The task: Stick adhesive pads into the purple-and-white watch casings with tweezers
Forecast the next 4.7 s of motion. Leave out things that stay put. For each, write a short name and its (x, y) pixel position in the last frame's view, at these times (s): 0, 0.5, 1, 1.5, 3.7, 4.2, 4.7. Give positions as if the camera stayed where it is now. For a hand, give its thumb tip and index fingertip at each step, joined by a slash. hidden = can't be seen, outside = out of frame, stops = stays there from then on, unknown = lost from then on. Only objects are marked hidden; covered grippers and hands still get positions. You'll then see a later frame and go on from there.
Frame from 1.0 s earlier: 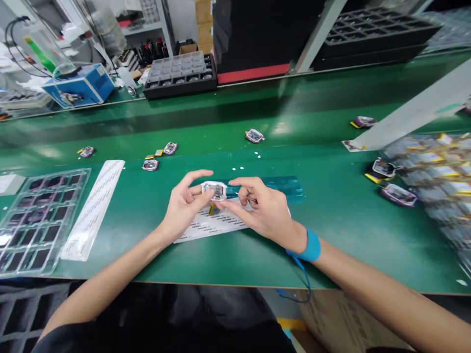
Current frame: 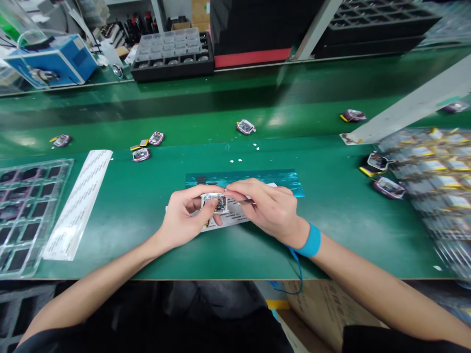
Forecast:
metal tweezers: (243, 201) (244, 212) (242, 211) (254, 189) hidden hidden hidden
left hand: (225, 202)/(228, 196) (225, 201)/(224, 201) (222, 200)/(224, 196) (223, 199)/(220, 191) unknown
right hand: (238, 192)/(225, 193) (231, 198)/(219, 195) (231, 199)/(217, 193) (241, 180)/(225, 169) unknown

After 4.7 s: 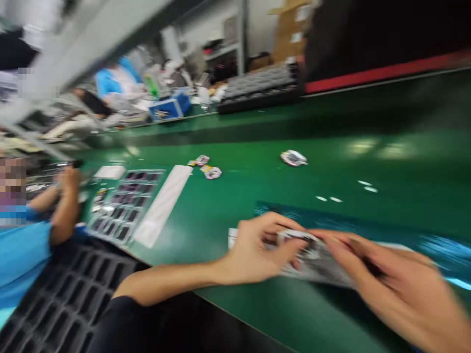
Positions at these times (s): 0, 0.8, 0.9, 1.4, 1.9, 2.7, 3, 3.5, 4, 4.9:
metal tweezers: hidden (441, 252) (431, 250) (420, 268) (421, 270) (417, 250) (400, 246) (392, 244) (354, 229) hidden
white watch casing with battery: (300, 245) (318, 275) (315, 271) (319, 271) (316, 271) (328, 254) (326, 255) (324, 255) (276, 196) (285, 230)
left hand: (315, 246)/(308, 235) (314, 272)/(322, 274) (314, 271)/(319, 273) (313, 270)/(319, 273) (312, 269)/(318, 271) (327, 272)/(330, 243) (329, 275)/(331, 247) (328, 274)/(329, 247) (275, 197)/(272, 197) (289, 225)/(293, 221)
right hand: (331, 253)/(306, 242) (405, 230)/(381, 252) (397, 234)/(375, 260) (391, 250)/(373, 274) (396, 257)/(377, 276) (382, 232)/(358, 248) (370, 234)/(351, 249) (361, 230)/(346, 246) (338, 222)/(327, 232) unknown

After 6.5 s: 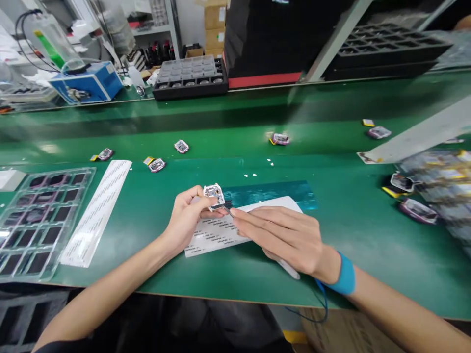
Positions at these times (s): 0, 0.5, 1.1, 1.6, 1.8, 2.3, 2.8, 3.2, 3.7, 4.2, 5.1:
metal tweezers: (265, 245) (261, 237) (270, 232) (259, 235) (266, 237) (255, 211) (263, 234) (260, 245) (272, 229) (262, 248) (262, 249)
white watch casing with battery: (213, 195) (223, 197) (213, 186) (184, 171) (173, 165) (144, 150) stops
purple-and-white watch casing with battery: (181, 147) (181, 147) (181, 147) (181, 147) (178, 151) (216, 184) (227, 208) (227, 214) (230, 217) stops
left hand: (221, 198)/(209, 204) (230, 200)/(216, 205) (221, 187)/(209, 185) (169, 147)/(167, 144) (179, 147)/(174, 143) (220, 176)/(215, 172) (239, 208)/(235, 199) (231, 214)/(238, 203) (240, 221)/(242, 213) (244, 223)/(243, 222) (237, 216)/(231, 212)
right hand: (249, 231)/(235, 225) (247, 228)/(236, 222) (251, 219)/(240, 213) (250, 226)/(234, 220) (253, 223)/(236, 217) (264, 209)/(244, 193) (242, 221)/(239, 209) (246, 220)/(237, 210) (245, 210)/(241, 211) (253, 214)/(240, 210) (253, 217)/(239, 214)

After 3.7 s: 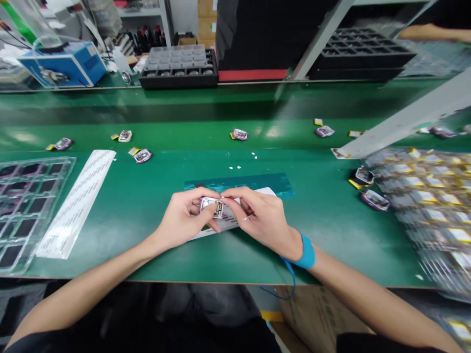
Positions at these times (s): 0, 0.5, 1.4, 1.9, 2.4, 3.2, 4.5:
metal tweezers: (248, 218) (238, 235) (238, 236) (232, 244) (254, 230) (284, 173) (256, 184)
purple-and-white watch casing with battery: (212, 208) (212, 212) (212, 208) (210, 207) (216, 208) (221, 218) (225, 221)
left hand: (220, 210)/(223, 204) (223, 213)/(223, 211) (218, 206)/(212, 202) (219, 209)/(214, 205) (220, 208)/(212, 204) (226, 218)/(231, 216) (223, 222)/(231, 217)
right hand: (226, 201)/(222, 201) (232, 204)/(221, 201) (232, 207)/(220, 204) (232, 215)/(214, 204) (231, 209)/(216, 195) (286, 147)/(248, 175) (239, 179)/(243, 192)

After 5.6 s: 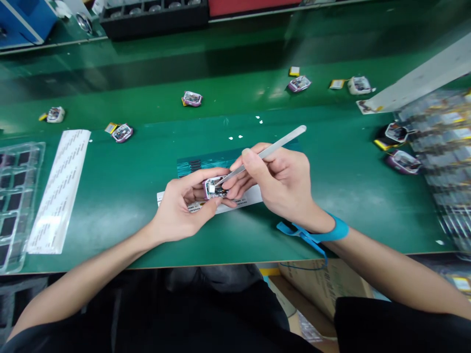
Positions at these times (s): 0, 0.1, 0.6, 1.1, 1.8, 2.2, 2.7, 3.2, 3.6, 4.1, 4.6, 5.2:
metal tweezers: (261, 155) (260, 156) (261, 157) (289, 167) (240, 166) (234, 150) (260, 177) (258, 192) (243, 208) (242, 207) (239, 214) (243, 210)
purple-and-white watch casing with battery: (215, 187) (215, 187) (214, 186) (212, 182) (205, 176) (209, 179) (172, 139) (190, 159) (185, 160) (187, 160) (186, 160) (192, 161)
left hand: (227, 200)/(233, 176) (228, 200)/(233, 176) (223, 199)/(231, 177) (215, 180)/(222, 168) (204, 176)/(210, 174) (207, 178)/(215, 178) (162, 140)/(170, 139) (191, 154)/(194, 162) (195, 161)/(183, 170) (198, 163)/(183, 174) (194, 163)/(182, 176) (203, 164)/(192, 161)
right hand: (236, 152)/(232, 172) (236, 153)/(232, 172) (235, 154)/(230, 173) (250, 162)/(235, 170) (225, 165)/(220, 174) (230, 159)/(217, 155) (239, 168)/(225, 155) (236, 180)/(216, 172) (228, 196)/(207, 194) (227, 198)/(206, 193) (222, 202)/(206, 194) (220, 197)/(209, 189)

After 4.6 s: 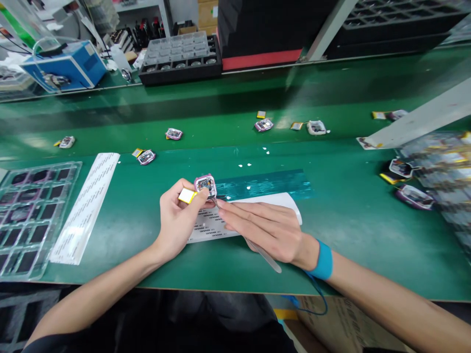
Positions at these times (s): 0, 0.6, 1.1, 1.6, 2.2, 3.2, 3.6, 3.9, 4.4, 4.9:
metal tweezers: (250, 238) (255, 235) (259, 219) (263, 216) (259, 225) (240, 214) (233, 239) (250, 224) (244, 230) (258, 225)
purple-and-white watch casing with battery: (205, 186) (211, 187) (211, 186) (201, 173) hidden (134, 140) stops
purple-and-white watch casing with battery: (174, 134) (174, 134) (174, 134) (174, 134) (174, 134) (229, 205) (224, 212) (221, 206) (221, 208) (233, 224)
left hand: (210, 187)/(198, 198) (218, 189)/(208, 186) (219, 189)/(207, 179) (203, 173)/(194, 163) (163, 136)/(164, 134) (232, 208)/(236, 192) (229, 217)/(236, 204) (224, 201)/(217, 196) (228, 203)/(219, 200) (241, 218)/(240, 209)
right hand: (234, 225)/(220, 217) (232, 221)/(223, 213) (239, 211)/(229, 203) (244, 208)/(235, 200) (243, 211)/(233, 202) (238, 207)/(224, 197) (244, 211)/(230, 210) (240, 206)/(236, 202) (250, 206)/(230, 206) (240, 207)/(232, 208)

